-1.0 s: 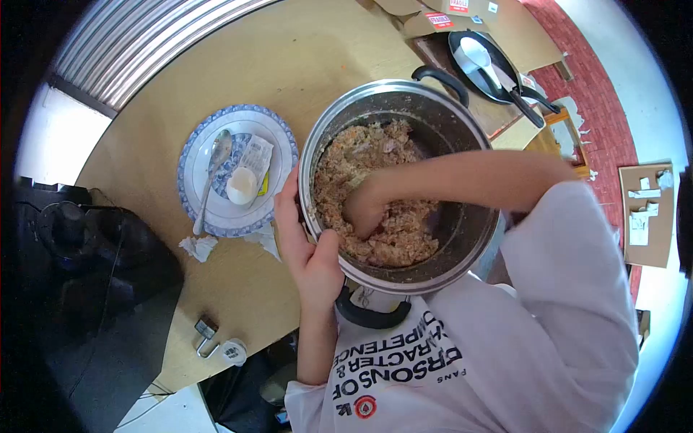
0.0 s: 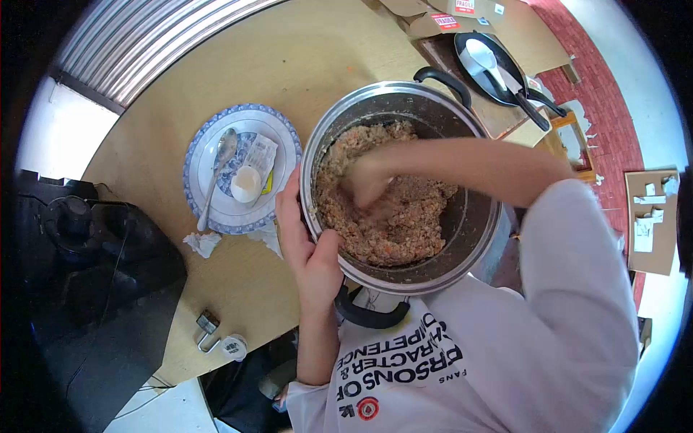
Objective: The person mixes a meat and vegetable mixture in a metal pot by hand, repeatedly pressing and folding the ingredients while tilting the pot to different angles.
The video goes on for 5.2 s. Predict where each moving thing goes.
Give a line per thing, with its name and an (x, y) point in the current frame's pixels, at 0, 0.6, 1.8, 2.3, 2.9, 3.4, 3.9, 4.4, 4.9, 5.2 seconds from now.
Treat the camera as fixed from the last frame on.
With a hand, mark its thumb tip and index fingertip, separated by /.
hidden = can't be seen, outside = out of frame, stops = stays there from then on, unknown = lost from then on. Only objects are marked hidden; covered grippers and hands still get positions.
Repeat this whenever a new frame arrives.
ground meat and vegetable mixture: (384, 197) (385, 198) (395, 214) (405, 210) (408, 212) (415, 204) (386, 196) (380, 195) (382, 187) (381, 186)
left hand: (333, 236)/(300, 167) (331, 231)/(305, 166) (329, 232)/(300, 167) (363, 260)/(294, 218) (343, 256)/(292, 232) (342, 250)/(298, 221) (338, 248)/(296, 221) (335, 244)/(294, 223) (338, 244)/(300, 226) (340, 246)/(304, 228)
right hand: (368, 204)/(368, 193) (345, 211)/(338, 198) (341, 247)/(345, 238) (401, 158)/(384, 146) (378, 266)/(374, 253) (423, 171)/(414, 162) (386, 202)/(385, 191) (392, 203)/(397, 192) (408, 245)/(411, 234) (404, 246)/(406, 236)

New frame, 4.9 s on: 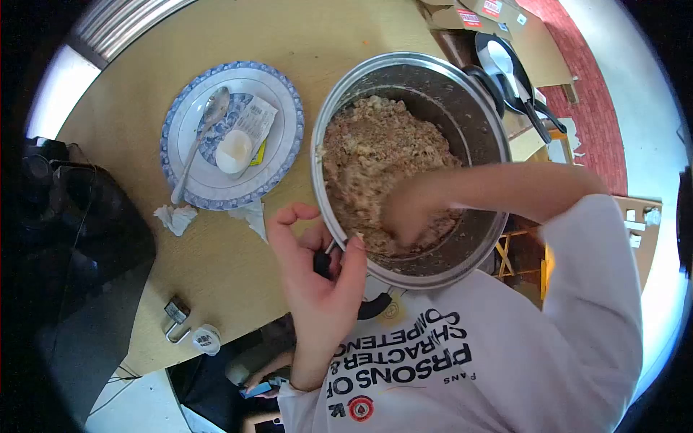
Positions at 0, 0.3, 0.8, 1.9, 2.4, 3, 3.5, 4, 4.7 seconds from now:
ground meat and vegetable mixture: (388, 173) (385, 172) (387, 180) (386, 173) (384, 175) (400, 197) (420, 197) (422, 190) (408, 194)
left hand: (351, 236)/(307, 210) (354, 238)/(312, 213) (349, 236)/(309, 204) (346, 233)/(306, 206) (346, 236)/(306, 199) (341, 236)/(302, 166) (349, 230)/(300, 174) (381, 273)/(315, 242) (382, 297)/(381, 297)
right hand: (410, 239)/(412, 228) (404, 240)/(405, 229) (380, 212)/(376, 196) (401, 195)/(400, 184) (403, 134)/(401, 110) (326, 217)/(329, 208) (446, 186)/(433, 190) (440, 137)/(429, 125) (420, 155)/(407, 189)

